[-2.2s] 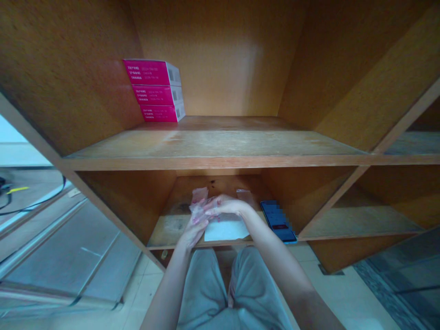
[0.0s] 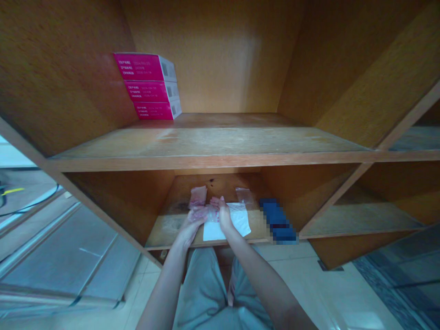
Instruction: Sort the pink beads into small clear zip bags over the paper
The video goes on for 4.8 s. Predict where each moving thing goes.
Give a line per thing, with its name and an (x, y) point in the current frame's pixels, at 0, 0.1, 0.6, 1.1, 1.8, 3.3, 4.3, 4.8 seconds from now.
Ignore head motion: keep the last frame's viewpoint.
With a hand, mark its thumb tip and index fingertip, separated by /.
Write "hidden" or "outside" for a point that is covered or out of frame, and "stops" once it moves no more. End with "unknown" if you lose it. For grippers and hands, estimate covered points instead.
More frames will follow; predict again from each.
small clear zip bag: (203, 214) (204, 214) (207, 213) (208, 211) (207, 210) (201, 209) (200, 204) (205, 206)
left hand: (208, 218)/(203, 209) (210, 219)/(205, 210) (213, 217)/(210, 208) (212, 214)/(212, 208) (211, 212)/(211, 207) (209, 211)/(202, 198) (201, 209)/(202, 205) (198, 208)/(203, 203)
right hand: (225, 197)/(211, 198) (224, 197)/(210, 199) (224, 197)/(211, 199) (224, 198)/(213, 200) (225, 198)/(214, 200) (214, 207)/(214, 203) (216, 206)/(214, 206) (220, 205)/(218, 205)

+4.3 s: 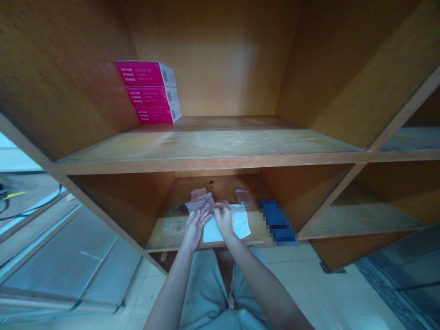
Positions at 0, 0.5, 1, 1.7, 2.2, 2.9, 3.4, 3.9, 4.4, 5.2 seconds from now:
small clear zip bag: (200, 205) (205, 207) (209, 216) stops
left hand: (201, 211)/(202, 206) (198, 210)/(203, 205) (205, 213)/(204, 212) (208, 207)/(207, 205) (205, 206)/(206, 207) (206, 208)/(206, 206) (209, 210)/(210, 209) (209, 210)/(210, 208) (207, 208)/(207, 208) (214, 214)/(213, 217)

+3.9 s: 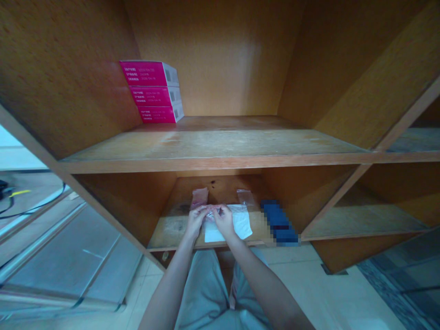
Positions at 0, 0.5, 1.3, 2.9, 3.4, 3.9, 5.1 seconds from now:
small clear zip bag: (210, 214) (211, 214) (212, 213) (236, 188) (244, 194) stops
left hand: (211, 210)/(212, 208) (209, 208)/(208, 208) (216, 214)/(215, 217) (206, 206)/(208, 209) stops
right hand: (214, 209)/(212, 210) (214, 207)/(211, 209) (222, 204)/(217, 206) (240, 190)/(240, 186) (248, 195)/(245, 194) (250, 194)/(247, 193) (228, 206)/(226, 203)

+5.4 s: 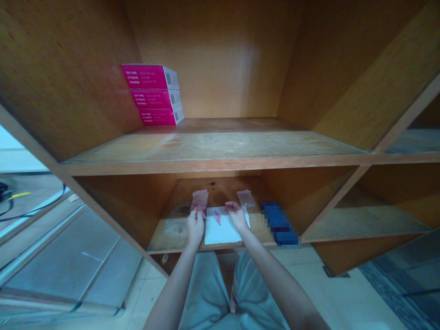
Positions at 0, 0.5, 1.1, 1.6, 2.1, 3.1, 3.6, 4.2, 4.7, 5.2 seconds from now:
small clear zip bag: (200, 199) (198, 200) (198, 197) (204, 206) (205, 208) (202, 215) (200, 212) (197, 211) stops
left hand: (199, 210)/(204, 211) (202, 205)/(202, 199) (188, 198)/(186, 196) (195, 207)/(194, 205) (193, 207)/(194, 206) (203, 216)/(205, 215) (203, 216)/(205, 216) (200, 217)/(201, 217) stops
right hand: (228, 209)/(225, 205) (228, 210)/(225, 206) (228, 209)/(225, 206) (229, 208)/(226, 205) (215, 208)/(212, 207) (207, 213)/(202, 218) (205, 217)/(203, 217) (202, 215)/(202, 217) (201, 215)/(202, 214) (203, 214)/(204, 212)

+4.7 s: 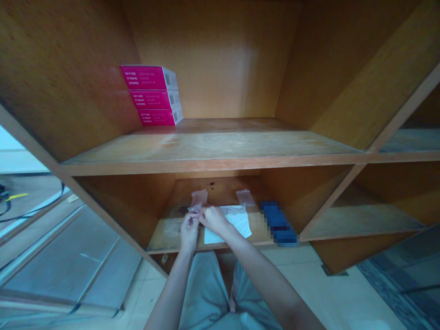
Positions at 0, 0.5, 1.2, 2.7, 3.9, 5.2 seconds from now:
small clear zip bag: (196, 211) (197, 211) (196, 211) (201, 216) (200, 215) (204, 216)
left hand: (199, 217)/(200, 218) (200, 218)/(200, 219) (198, 215)/(198, 217) (197, 216)/(197, 210) (207, 219)/(201, 202) (210, 219)/(205, 211)
right hand: (201, 215)/(201, 214) (203, 214)/(204, 212) (204, 213)/(200, 214) (206, 215)/(203, 217) (208, 218)/(202, 217) (227, 199)/(218, 197)

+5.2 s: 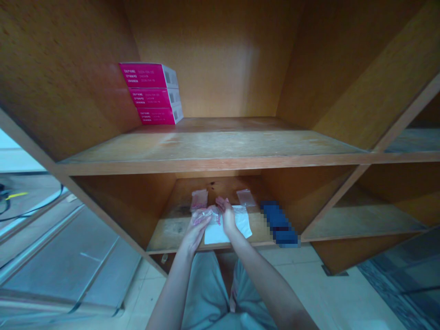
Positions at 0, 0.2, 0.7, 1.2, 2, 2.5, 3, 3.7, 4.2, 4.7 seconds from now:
small clear zip bag: (204, 216) (208, 216) (211, 215) (211, 214) (213, 211) (214, 210) (212, 210) (206, 212) (212, 203) (217, 202)
left hand: (210, 219)/(205, 211) (213, 219)/(208, 211) (219, 218)/(214, 211) (218, 217)/(215, 209) (220, 213)/(219, 206) (223, 212)/(221, 202) (215, 211)/(214, 203) (205, 210)/(202, 201) (210, 214)/(209, 207) (213, 215)/(210, 208)
right hand: (227, 199)/(218, 197) (228, 199)/(217, 198) (228, 200)/(216, 199) (229, 201)/(218, 199) (228, 201)/(219, 201) (226, 201)/(219, 201) (228, 201)/(219, 201) (222, 204)/(223, 204) (223, 203)/(226, 202) (227, 200)/(231, 197)

